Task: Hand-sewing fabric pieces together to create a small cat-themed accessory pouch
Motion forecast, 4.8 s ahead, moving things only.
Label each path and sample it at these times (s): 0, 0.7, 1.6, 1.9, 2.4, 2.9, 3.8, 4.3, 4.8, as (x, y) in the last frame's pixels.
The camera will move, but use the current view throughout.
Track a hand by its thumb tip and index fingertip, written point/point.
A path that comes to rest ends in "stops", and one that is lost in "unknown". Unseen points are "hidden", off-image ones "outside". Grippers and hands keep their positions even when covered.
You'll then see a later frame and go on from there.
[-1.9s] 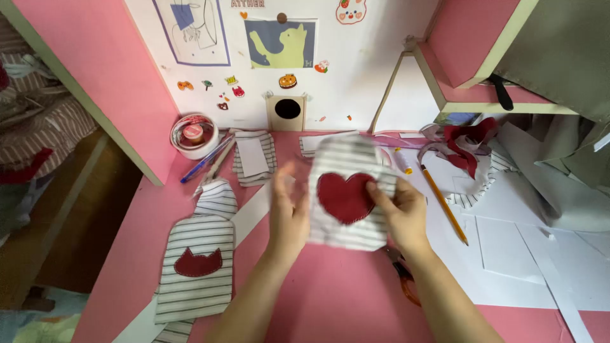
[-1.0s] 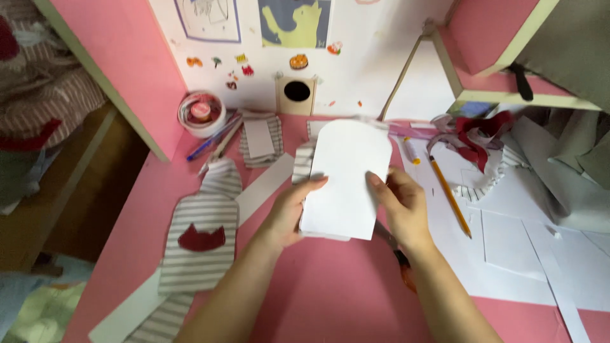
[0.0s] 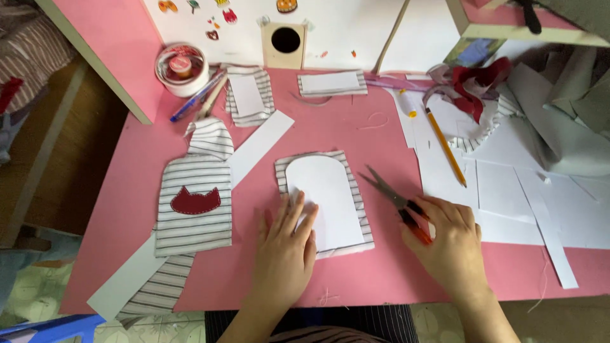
orange-handled scissors: (401, 203) (412, 197) stops
sewing needle with white thread: (370, 124) (370, 124) (370, 124) (370, 124) (370, 124) (370, 124) (348, 121) (391, 88) (369, 259)
left hand: (312, 234)/(317, 206) (312, 234)/(313, 208) (321, 241)/(319, 247) (319, 240)/(318, 245) (310, 250)/(314, 243) (346, 285)/(343, 254) (349, 279)/(340, 246) (352, 283)/(338, 256) (385, 290)/(383, 253)
right hand: (404, 230)/(415, 200) (342, 230)/(332, 207) (342, 232)/(332, 207) (343, 248)/(334, 209) (343, 240)/(335, 209) (342, 240)/(332, 213) (348, 124)/(351, 126) (398, 99)/(390, 93) (378, 274)/(376, 265)

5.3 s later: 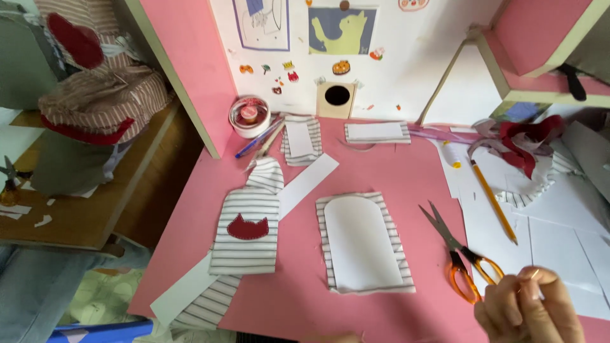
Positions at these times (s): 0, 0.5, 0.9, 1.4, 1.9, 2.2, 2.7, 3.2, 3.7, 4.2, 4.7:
striped fabric piece with red heart: (362, 243) (365, 243) (364, 238) (363, 239) (362, 238) (362, 240) (361, 240) (378, 229) (437, 231) (442, 206) (384, 196)
white arch-shaped paper template: (361, 243) (364, 243) (364, 239) (363, 239) (363, 239) (363, 241) (361, 241) (360, 234) (431, 256) (434, 221) (383, 209)
sewing needle with white thread: (532, 274) hidden hidden hidden hidden hidden hidden hidden hidden (536, 215) hidden
left hand: (362, 319)/(367, 337) (376, 308)/(363, 288) (362, 288)/(359, 289) (346, 284)/(339, 283) (335, 289)/(355, 286) (339, 286)/(353, 287) (336, 288)/(352, 285) (354, 257)/(365, 244) (439, 255)/(441, 225) (420, 174)/(391, 187) (386, 172)/(374, 179)
right hand: (526, 289)/(517, 282) (398, 308)/(428, 303) (406, 283)/(432, 285) (402, 281)/(414, 277) (400, 281)/(411, 270) (400, 282)/(415, 269) (394, 281)/(413, 267) (408, 257)/(415, 233) (464, 253)/(463, 216) outside/(497, 164) (404, 185)/(437, 175)

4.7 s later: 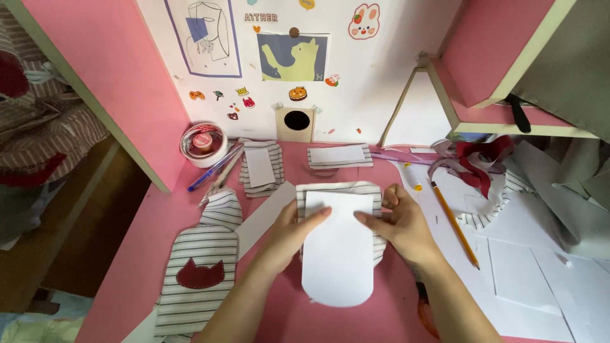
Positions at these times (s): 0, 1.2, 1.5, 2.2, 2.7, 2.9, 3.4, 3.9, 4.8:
striped fabric piece with red heart: (339, 233) (345, 247) (345, 254) (344, 251) (344, 250) (344, 254) (343, 257) (346, 253) (367, 212)
white arch-shaped paper template: (338, 248) (349, 256) (350, 262) (348, 259) (345, 257) (345, 263) (346, 264) (348, 259) (374, 218)
sewing needle with white thread: hidden (411, 187) (411, 190) (414, 189) (419, 188) (417, 187) (415, 188) (424, 188) (442, 197)
left hand: (339, 209)/(330, 213) (336, 232)/(332, 231) (345, 228)/(345, 216) (339, 228)/(336, 218) (332, 221)/(333, 216) (334, 217)/(340, 200) (334, 224)/(339, 214) (340, 221)/(333, 199) (347, 235)/(345, 232)
right hand: (362, 216)/(393, 205) (365, 218)/(404, 202) (366, 221)/(402, 206) (371, 218)/(407, 209) (371, 211)/(410, 206) (367, 213)/(412, 204) (371, 209)/(407, 202) (373, 203)/(414, 202) (418, 178)/(457, 196)

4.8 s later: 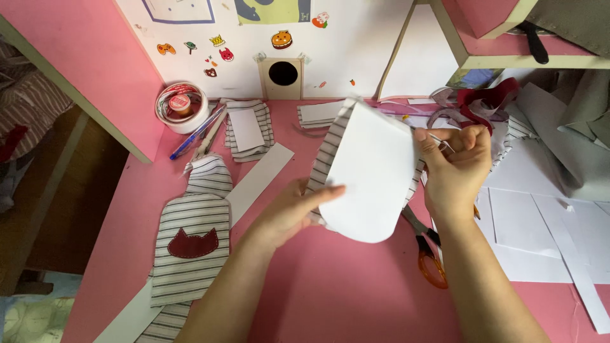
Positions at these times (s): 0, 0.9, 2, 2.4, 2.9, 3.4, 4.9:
striped fabric piece with red heart: (364, 167) (358, 211) (336, 209) (338, 213) (339, 215) (338, 214) (337, 221)
white arch-shaped paper template: (372, 173) (360, 224) (341, 217) (344, 224) (345, 223) (345, 225) (345, 229)
sewing needle with white thread: (445, 145) hidden (416, 142) (416, 139) (414, 140) (419, 137) (426, 137)
left hand: (344, 192)/(341, 190) (326, 207)/(326, 134) (322, 180)/(320, 177) (321, 185)/(319, 175) (327, 180)/(327, 169) (326, 174)/(331, 160) (296, 157)/(322, 152)
right hand: (418, 127)/(462, 142) (391, 162)/(442, 156) (365, 170)/(405, 158) (368, 173)/(406, 159) (369, 172)/(405, 159) (366, 171)/(411, 159) (373, 165)/(416, 158)

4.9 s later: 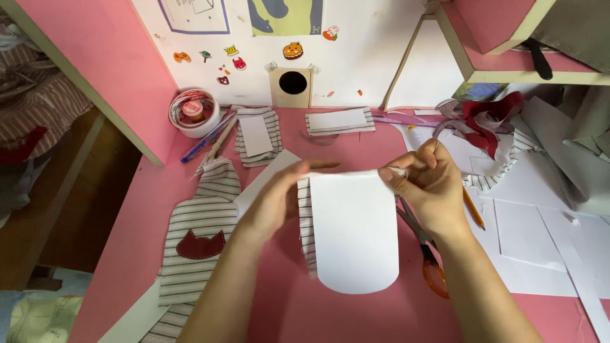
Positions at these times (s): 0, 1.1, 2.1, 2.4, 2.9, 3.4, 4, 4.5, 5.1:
striped fabric piece with red heart: (347, 226) (353, 234) (346, 242) (345, 240) (346, 238) (348, 238) (341, 221) (343, 222) (346, 218)
white arch-shaped paper template: (355, 233) (362, 251) (354, 255) (354, 254) (348, 249) (350, 250) (345, 232) stops
sewing needle with white thread: (436, 147) hidden (405, 170) (411, 169) hidden hidden hidden hidden (395, 171)
left hand: (310, 163)/(334, 159) (346, 199)/(343, 187) (348, 209)/(353, 199) (347, 206)/(348, 192) (349, 196)/(353, 190) (346, 196)/(349, 190) (333, 180)/(335, 176) (335, 181)/(338, 182) (334, 182)/(338, 182)
right hand: (382, 173)/(425, 166) (392, 186)/(416, 180) (367, 206)/(403, 193) (366, 202)/(407, 191) (364, 204)/(407, 198) (360, 202)/(402, 197) (350, 201)/(392, 207) (354, 204)/(393, 206) (400, 180)/(389, 194)

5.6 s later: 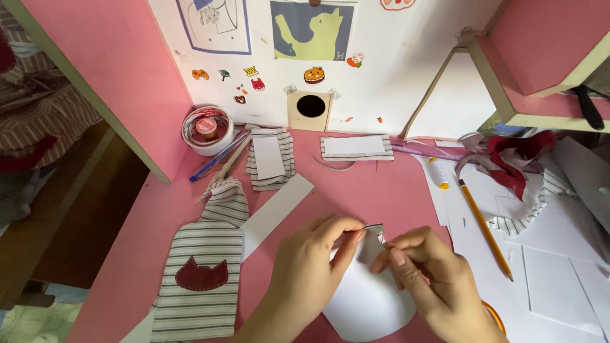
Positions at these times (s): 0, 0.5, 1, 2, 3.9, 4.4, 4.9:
striped fabric piece with red heart: (370, 267) (367, 268) (370, 266) (366, 271) (354, 259) (355, 254) (358, 253)
white arch-shaped paper template: (368, 291) (366, 288) (367, 286) (367, 288) (358, 274) stops
sewing needle with white thread: (384, 245) (378, 243) (379, 238) (378, 237) (354, 211) stops
left hand: (357, 232)/(363, 228) (359, 232)/(364, 228) (364, 233)/(365, 230) (364, 234)/(368, 234) (350, 219)/(351, 219) (349, 218)/(351, 217) (347, 216)/(348, 215)
right hand: (397, 258)/(387, 254) (389, 258)/(382, 254) (389, 256)/(382, 253) (385, 254)/(380, 250) unknown

